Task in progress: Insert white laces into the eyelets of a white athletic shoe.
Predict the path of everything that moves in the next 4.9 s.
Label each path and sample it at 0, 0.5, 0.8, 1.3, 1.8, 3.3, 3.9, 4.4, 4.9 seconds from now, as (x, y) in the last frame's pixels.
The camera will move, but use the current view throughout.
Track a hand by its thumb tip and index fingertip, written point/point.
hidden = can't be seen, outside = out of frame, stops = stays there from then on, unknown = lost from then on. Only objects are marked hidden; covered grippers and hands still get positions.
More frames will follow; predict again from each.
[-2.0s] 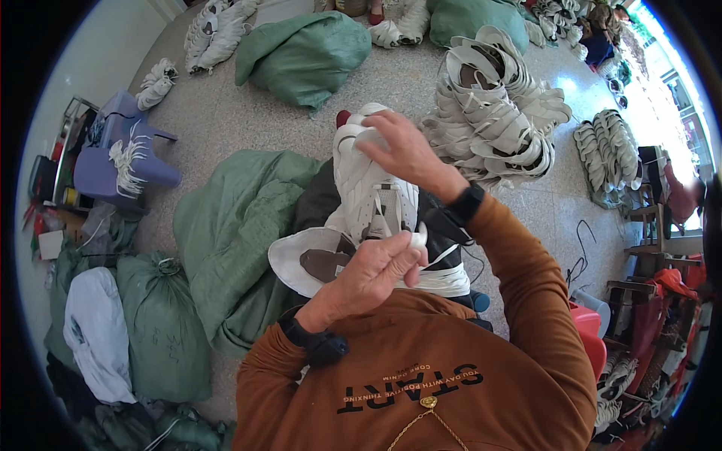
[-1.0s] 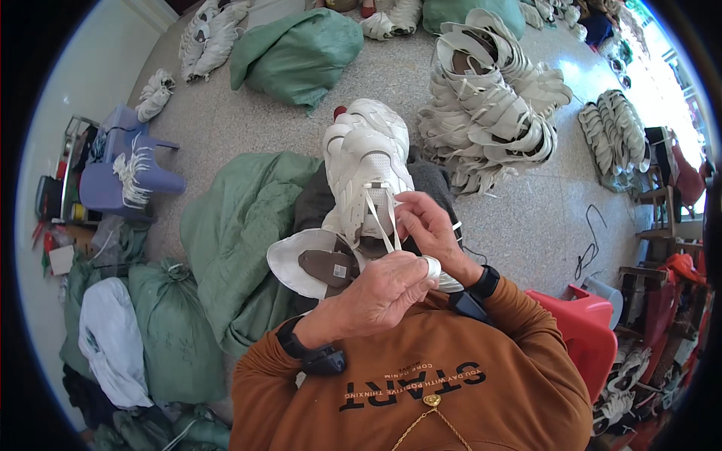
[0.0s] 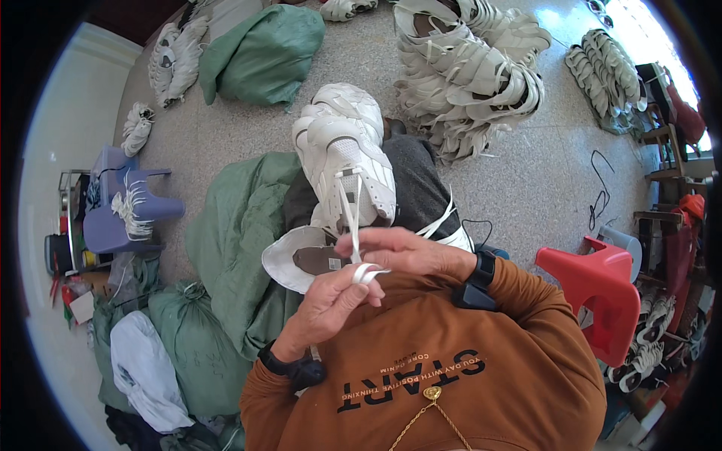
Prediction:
white flat shoelace: (357, 250) (361, 250) (361, 235) (360, 241) (366, 295) (374, 166) (418, 198) (244, 321) (358, 247)
left hand: (365, 285)/(380, 275) (353, 291)/(363, 299) (349, 212)/(350, 211) (349, 208)/(356, 199) (376, 353)/(386, 362) (345, 248)/(356, 248) (313, 273)/(320, 264) (167, 437)/(152, 428) (261, 272)/(265, 265)
right hand: (365, 259)/(343, 248) (378, 224)/(354, 226) (366, 252)/(362, 264) (373, 288)/(377, 290) (405, 304)/(356, 264) (419, 53)/(406, 55) (498, 141)/(478, 139) (419, 218)/(403, 210) (362, 167)/(352, 162)

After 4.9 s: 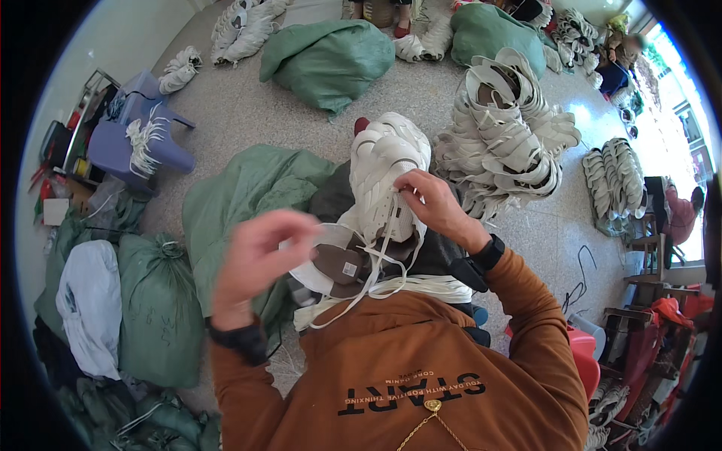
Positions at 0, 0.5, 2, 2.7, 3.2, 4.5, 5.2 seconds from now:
white flat shoelace: (378, 259) (374, 268) (377, 250) (376, 235) (373, 241) (410, 209) (452, 198)
left hand: (308, 243)/(311, 240) (384, 220)/(377, 204) (383, 229)/(387, 219) (370, 228)/(374, 237) (374, 217)/(370, 222) (322, 215)/(319, 228) (399, 236)/(395, 225)
right hand: (407, 192)/(401, 185) (394, 197)/(387, 190) (387, 282)/(383, 276) (385, 225)/(393, 220) (380, 257)/(381, 264) (468, 228)/(464, 243) (605, 200)/(601, 207)

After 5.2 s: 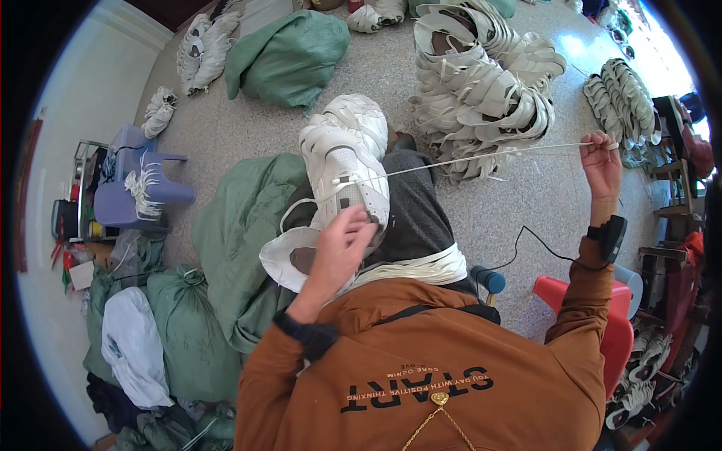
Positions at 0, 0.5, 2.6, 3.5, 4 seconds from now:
white flat shoelace: (434, 166) (396, 195) (359, 194) (331, 228) (356, 204)
left hand: (369, 224)/(365, 212) (379, 219)/(370, 211) (373, 213)/(378, 196) (257, 282)/(259, 276) (345, 214)/(340, 206)
right hand: (614, 135)/(610, 145) (512, 163)/(505, 163) (378, 207)/(388, 206) (384, 207)/(387, 191) (380, 214)/(380, 208)

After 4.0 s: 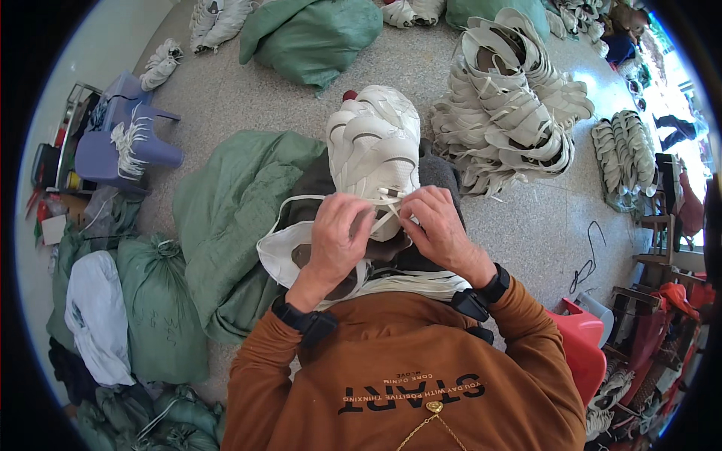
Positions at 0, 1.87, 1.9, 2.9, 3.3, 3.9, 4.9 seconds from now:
white flat shoelace: (384, 205) (361, 245) (356, 251) (376, 205) (429, 184) (411, 183) (409, 179)
left hand: (368, 214)/(367, 205) (292, 326)/(292, 319) (298, 321)/(296, 312) (326, 245)/(335, 228) (356, 217)/(361, 208) (374, 191)/(372, 186) (372, 191)/(368, 189)
right hand: (406, 220)/(409, 215) (414, 221)/(416, 202) (416, 222)/(419, 204) (416, 169)/(412, 170) (521, 163)/(508, 163) (501, 187)/(499, 178) (397, 207)/(394, 192)

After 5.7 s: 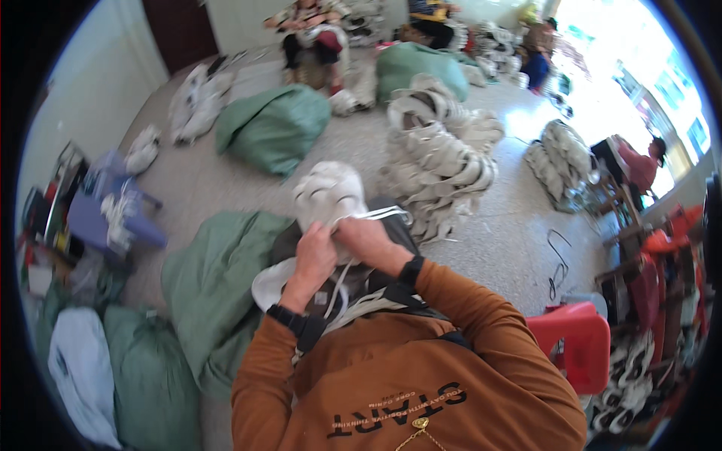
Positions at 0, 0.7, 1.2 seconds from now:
white flat shoelace: (350, 225) (387, 243) (348, 252)
right hand: (341, 234)/(346, 233) (480, 269)/(486, 270) (364, 228)/(375, 229)

